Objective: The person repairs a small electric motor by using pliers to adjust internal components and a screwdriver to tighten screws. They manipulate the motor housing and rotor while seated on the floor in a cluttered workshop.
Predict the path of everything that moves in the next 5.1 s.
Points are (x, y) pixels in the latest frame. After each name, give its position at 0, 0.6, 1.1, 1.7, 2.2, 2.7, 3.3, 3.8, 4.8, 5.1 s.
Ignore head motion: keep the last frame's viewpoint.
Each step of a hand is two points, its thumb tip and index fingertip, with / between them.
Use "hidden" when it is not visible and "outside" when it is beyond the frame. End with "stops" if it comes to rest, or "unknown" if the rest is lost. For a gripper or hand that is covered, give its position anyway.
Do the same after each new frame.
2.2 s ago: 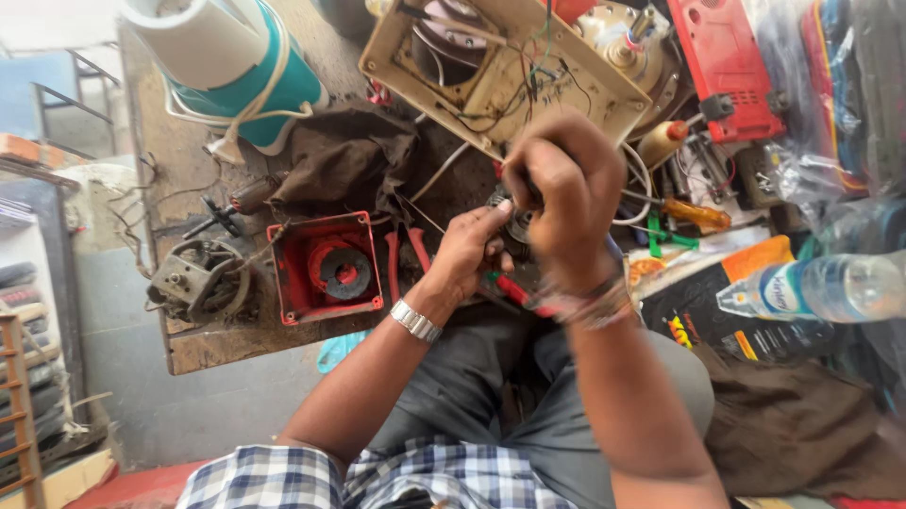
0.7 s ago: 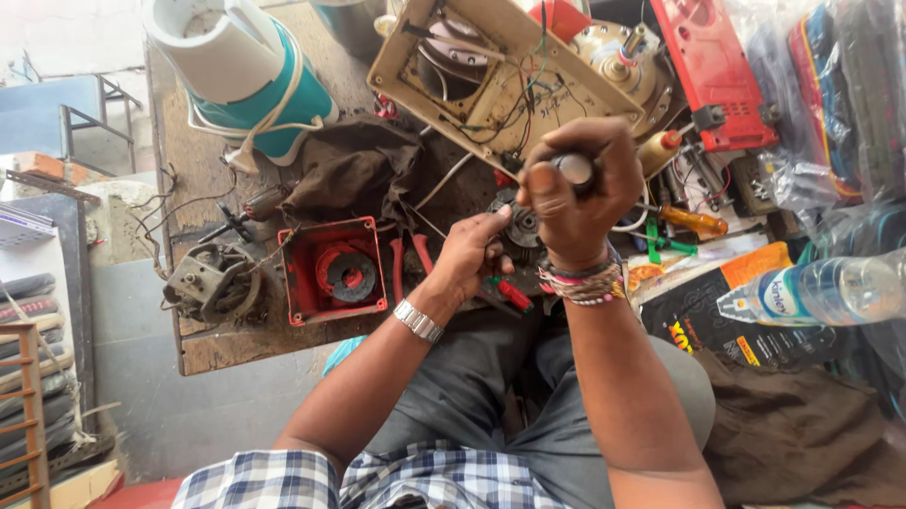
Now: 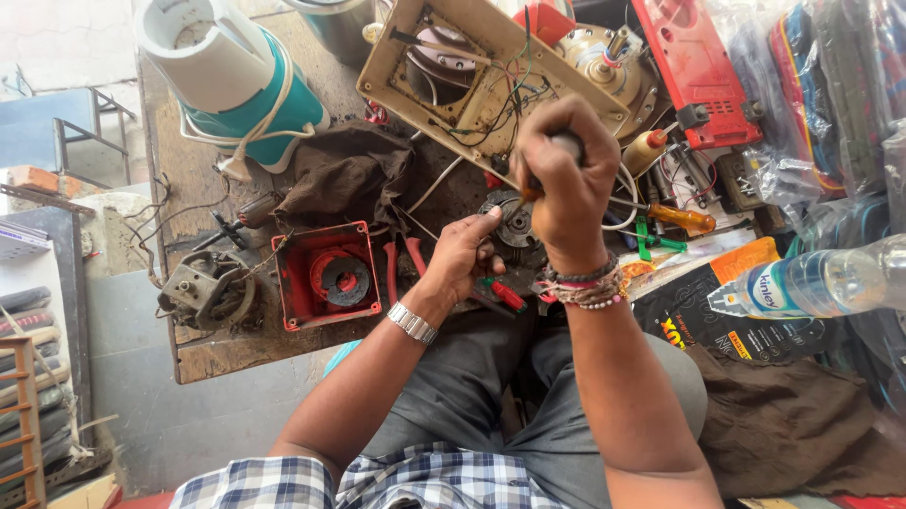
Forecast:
black-handled screwdriver: (535, 185) (573, 178) (569, 191) (559, 199) (541, 192) (551, 176) (561, 185) (555, 207) (535, 193) (547, 174)
round grey metal motor: (514, 225) (518, 228) (517, 228) (516, 227) (517, 227) (516, 228) (515, 228) (517, 227) (516, 243) (514, 232)
right hand: (530, 138)/(525, 158) (546, 179)/(614, 102) (548, 195)/(598, 133) (541, 210)/(570, 144) (580, 156)/(554, 159) (522, 156)/(533, 143) (531, 163)/(537, 168) (574, 164)/(578, 172) (504, 199)/(504, 210) (515, 155)/(529, 141)

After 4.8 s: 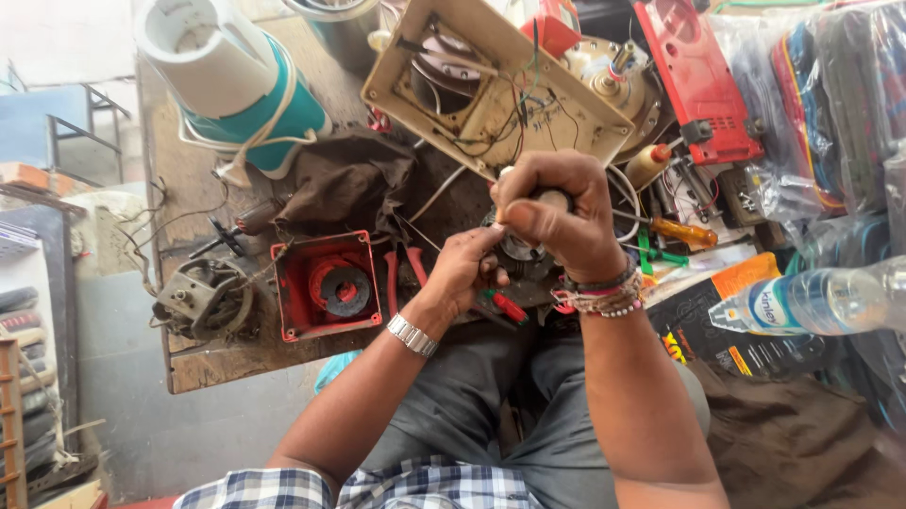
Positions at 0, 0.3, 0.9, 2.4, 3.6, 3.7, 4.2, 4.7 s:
black-handled screwdriver: (545, 205) (558, 186) (539, 179) (567, 199) (554, 197) (549, 183) (530, 195) (584, 216)
round grey metal motor: (520, 250) (518, 239) (501, 234) (522, 235) (515, 238) (508, 235) (518, 236) (521, 234)
right hand: (515, 211)/(513, 221) (526, 166)/(540, 152) (515, 156)/(514, 159) (589, 160)/(595, 154) (533, 181)/(537, 167) (527, 154)/(520, 166) (530, 166)/(528, 164) (617, 173)/(620, 174)

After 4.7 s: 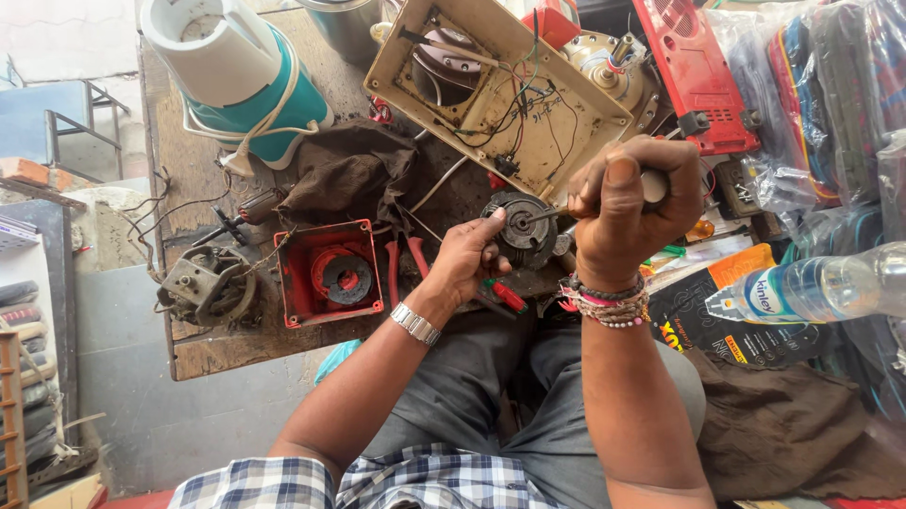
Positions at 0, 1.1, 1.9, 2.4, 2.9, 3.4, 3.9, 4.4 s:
black-handled screwdriver: (587, 205) (583, 230) (569, 241) stops
round grey metal motor: (522, 228) (516, 231) (505, 234) stops
right hand: (620, 162)/(623, 164) (514, 222)/(521, 199) (507, 227)/(504, 203) (509, 221)/(507, 202) (512, 219)/(509, 200) (513, 216)/(505, 204) (513, 215)/(508, 198) (509, 227)/(507, 199)

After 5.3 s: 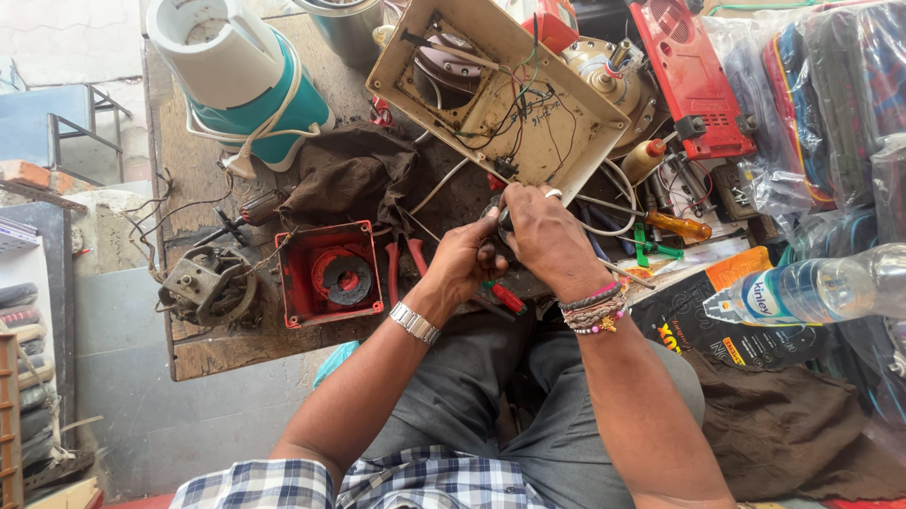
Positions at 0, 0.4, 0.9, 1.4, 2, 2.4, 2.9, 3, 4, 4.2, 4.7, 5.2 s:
black-handled screwdriver: (569, 247) (570, 247) (569, 246) (567, 247) (614, 199) (615, 199) (594, 193) (594, 193) (565, 165) (566, 158) (612, 175) (587, 184)
round grey metal motor: (504, 235) (502, 236) (501, 236) (499, 235) (521, 230) stops
right hand: (511, 234)/(511, 199) (512, 218)/(504, 200) (512, 226)/(509, 198) (513, 219)/(507, 199) (586, 220)/(607, 164) (577, 204)/(656, 156) (549, 206)/(629, 155) (548, 205)/(629, 153) (539, 145)/(538, 156) (530, 154)/(562, 111) (575, 179)/(659, 114) (558, 184)/(621, 120)

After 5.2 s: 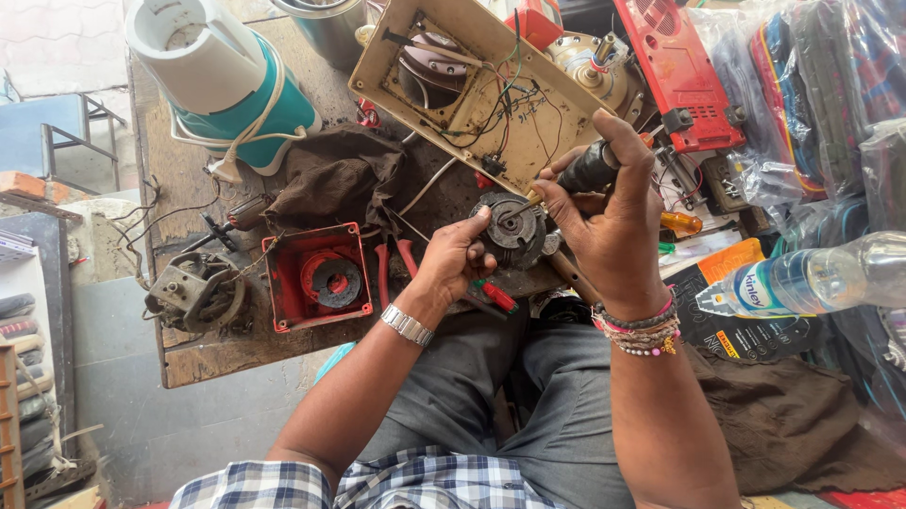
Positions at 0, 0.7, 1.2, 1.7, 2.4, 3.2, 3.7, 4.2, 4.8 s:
black-handled screwdriver: (569, 181) (557, 188) (551, 186) (518, 180) (565, 172) (557, 175) (536, 166) (555, 177) (556, 167)
right hand: (541, 181)/(599, 116) (531, 193)/(577, 135) (517, 197)/(556, 125) (493, 194)/(516, 136) (550, 182)/(598, 119) (539, 185)/(577, 118) (557, 148)/(528, 140) (529, 156)/(532, 155) (540, 166)/(559, 130)

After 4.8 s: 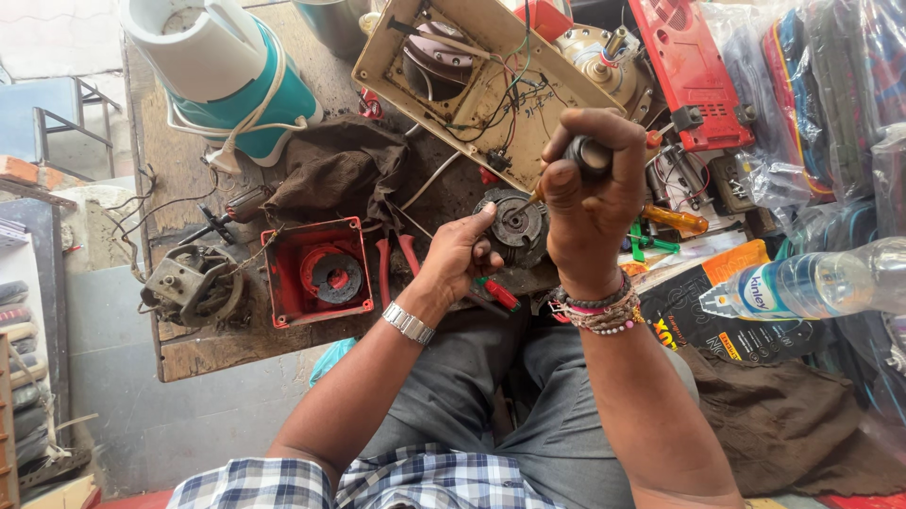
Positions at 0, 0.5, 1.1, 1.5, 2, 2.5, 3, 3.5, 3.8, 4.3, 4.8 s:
black-handled screwdriver: (569, 167) (560, 167) (564, 173) (537, 186) (550, 187) (552, 172) (540, 171) (587, 196) (605, 223) (574, 224) (584, 229)
left hand: (489, 206)/(494, 227) (490, 205)/(495, 227) (489, 206)/(494, 227) (490, 206)/(497, 228) (490, 206)/(501, 226) (485, 224)/(489, 221) (487, 229)/(492, 223) (493, 225)/(498, 231) (494, 222)/(503, 227) (487, 217)/(483, 236) (490, 258)/(475, 245)
right hand: (553, 166)/(572, 129) (534, 164)/(565, 127) (535, 167)/(569, 141) (551, 163)/(536, 155) (563, 147)/(554, 144) (538, 135)/(550, 134) (532, 145)/(538, 124) (569, 168)/(580, 160) (540, 202)/(545, 187) (505, 231)/(506, 211) (523, 217)/(529, 194)

